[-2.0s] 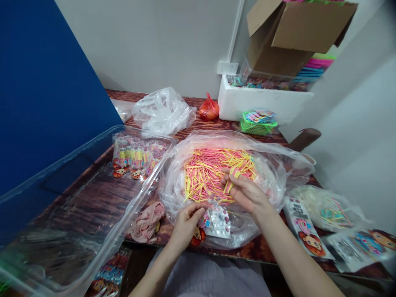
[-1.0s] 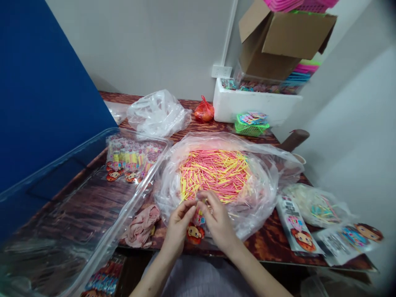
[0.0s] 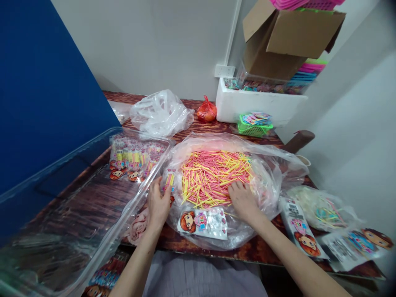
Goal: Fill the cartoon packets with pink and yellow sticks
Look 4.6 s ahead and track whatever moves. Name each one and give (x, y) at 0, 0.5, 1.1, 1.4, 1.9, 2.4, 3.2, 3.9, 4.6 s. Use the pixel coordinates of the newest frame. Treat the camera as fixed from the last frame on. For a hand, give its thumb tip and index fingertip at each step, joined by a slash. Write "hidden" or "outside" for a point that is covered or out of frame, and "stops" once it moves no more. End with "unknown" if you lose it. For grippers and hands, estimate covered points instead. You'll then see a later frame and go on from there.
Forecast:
bunch of pink sticks: hidden hidden hidden hidden hidden (234, 184) (217, 213) (222, 214) (228, 215)
left hand: (169, 185)/(163, 177) (173, 196)/(172, 189) (174, 206)/(174, 199) (182, 211)/(183, 206) (193, 222)/(198, 222) (191, 220)/(195, 220) (199, 225)/(204, 217) (222, 233)/(226, 208) (215, 219)/(211, 213)
right hand: (233, 195)/(231, 193) (221, 196)/(219, 198) (348, 218)/(348, 221) (313, 202)/(308, 200) (233, 195)/(229, 194) (232, 181)/(234, 188) (215, 209)/(212, 213) (214, 216)/(208, 211) (221, 212)/(214, 213)

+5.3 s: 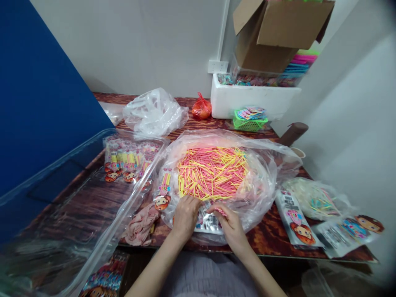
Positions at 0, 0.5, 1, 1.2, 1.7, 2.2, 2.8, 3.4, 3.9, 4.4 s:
cartoon packet: (205, 220) (185, 210) (182, 214) (178, 219) (189, 220) (187, 227) (173, 227) (164, 181) (163, 181) (161, 185)
bunch of pink sticks: (220, 210) (220, 213) (220, 213) (219, 214) (224, 203) (214, 194) (184, 215) (167, 177) (165, 179) (165, 180)
left hand: (200, 203)/(201, 208) (186, 190)/(186, 198) (185, 199)/(185, 201) (183, 199)/(182, 202) (191, 207)/(195, 207) (198, 208)/(203, 209) (181, 207)/(183, 202) (165, 178)/(165, 175) (166, 182)/(160, 174) (169, 190)/(165, 179)
right hand: (215, 210)/(208, 211) (215, 212)/(209, 216) (215, 212)/(209, 215) (215, 213)/(208, 215) (221, 200)/(216, 203) (211, 191)/(208, 191) (196, 206)/(190, 201) (227, 184)/(224, 183) (230, 189)/(226, 187) (228, 178)/(226, 180)

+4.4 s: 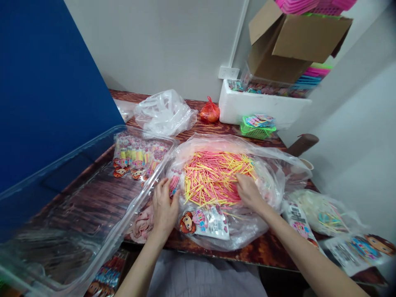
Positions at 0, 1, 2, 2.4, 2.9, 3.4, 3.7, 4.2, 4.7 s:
cartoon packet: (173, 185) (170, 192) stops
cartoon packet: (204, 223) (204, 223) (204, 223) (204, 223) (204, 223) (211, 223) (201, 212) (201, 223) (202, 223)
bunch of pink and yellow sticks: hidden hidden (214, 211) (219, 215) (224, 213) (235, 190) (241, 191) (231, 203) (228, 206)
left hand: (177, 190)/(174, 179) (189, 201)/(190, 192) (217, 217)/(218, 194) (207, 213)/(210, 209) (204, 211)/(205, 215) (201, 206)/(208, 201) (196, 199)/(198, 201) (198, 204)/(198, 206) (199, 204)/(197, 215)
right hand: (236, 183)/(233, 185) (234, 197)/(229, 197) (211, 215)/(206, 214) (216, 213)/(213, 218) (222, 212)/(216, 214) (238, 192)/(233, 194) (238, 191)/(232, 188) (226, 202)/(220, 201) (223, 206)/(217, 206)

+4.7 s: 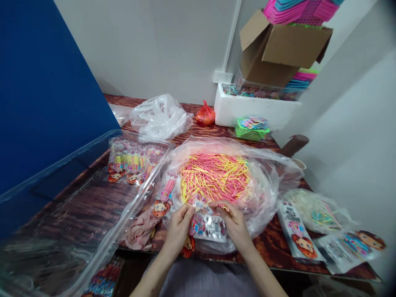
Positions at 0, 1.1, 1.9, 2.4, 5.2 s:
cartoon packet: (196, 226) (199, 238) (196, 239) (197, 232) (169, 193)
bunch of pink and yellow sticks: (223, 208) (219, 191) (216, 198) (206, 218) (169, 184)
left hand: (195, 207)/(193, 218) (202, 215)/(205, 221) (202, 216)/(207, 220) (200, 216)/(204, 211) (162, 230)/(167, 211)
right hand: (218, 208)/(213, 208) (223, 184)/(219, 184) (216, 193)/(211, 194) (213, 204)/(207, 205) (222, 177)/(222, 180)

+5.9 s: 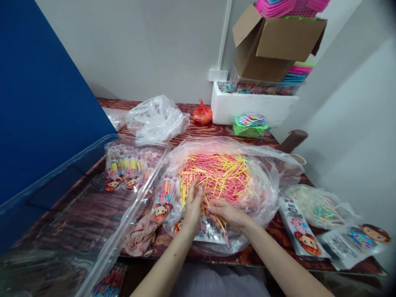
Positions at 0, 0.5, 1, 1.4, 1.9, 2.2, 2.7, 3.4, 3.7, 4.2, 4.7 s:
cartoon packet: (207, 231) (207, 231) (207, 231) (207, 231) (207, 231) (207, 231) (207, 231) (201, 224) (182, 216) (189, 220) (196, 232)
bunch of pink and yellow sticks: (219, 221) (220, 211) (216, 206) (217, 201) (219, 216) (220, 216) (223, 217) (229, 193) (231, 187) (219, 198) (219, 212)
left hand: (203, 187)/(201, 181) (209, 203)/(210, 203) (217, 211)/(215, 226) (220, 212)/(222, 212) (217, 235)/(218, 209) (204, 220)/(208, 219) (208, 213)/(206, 218) (201, 207)/(200, 209) (188, 195)/(189, 201) (195, 200)/(196, 206) (203, 211)/(201, 225)
right hand: (206, 206)/(210, 212) (213, 193)/(214, 198) (213, 195)/(213, 198) (214, 197)/(211, 199) (208, 222)/(202, 216) (214, 213)/(209, 216) (216, 215)/(211, 217) (232, 195)/(228, 197) (229, 189)/(230, 192) (212, 201)/(213, 202) (210, 216)/(217, 222)

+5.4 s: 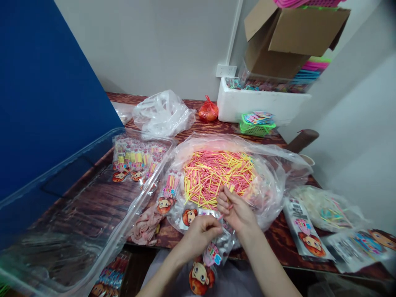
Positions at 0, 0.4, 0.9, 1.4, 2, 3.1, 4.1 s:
cartoon packet: (209, 262) (202, 252) (185, 233) (174, 229) (181, 230) (192, 229) (192, 229)
bunch of pink and yellow sticks: (227, 191) (220, 201) (220, 211) (221, 214) (224, 212) (223, 208) (208, 201)
left hand: (221, 230)/(220, 238) (213, 212)/(209, 222) (193, 207)/(191, 210) (182, 207)/(182, 207) (185, 206)/(184, 207) (199, 213)/(200, 216) (199, 209)/(200, 209)
right hand: (224, 187)/(223, 190) (218, 200)/(216, 201) (213, 210)/(212, 213) (216, 213)/(211, 215) (219, 210)/(211, 209) (216, 208)/(212, 210) (213, 196)/(212, 188)

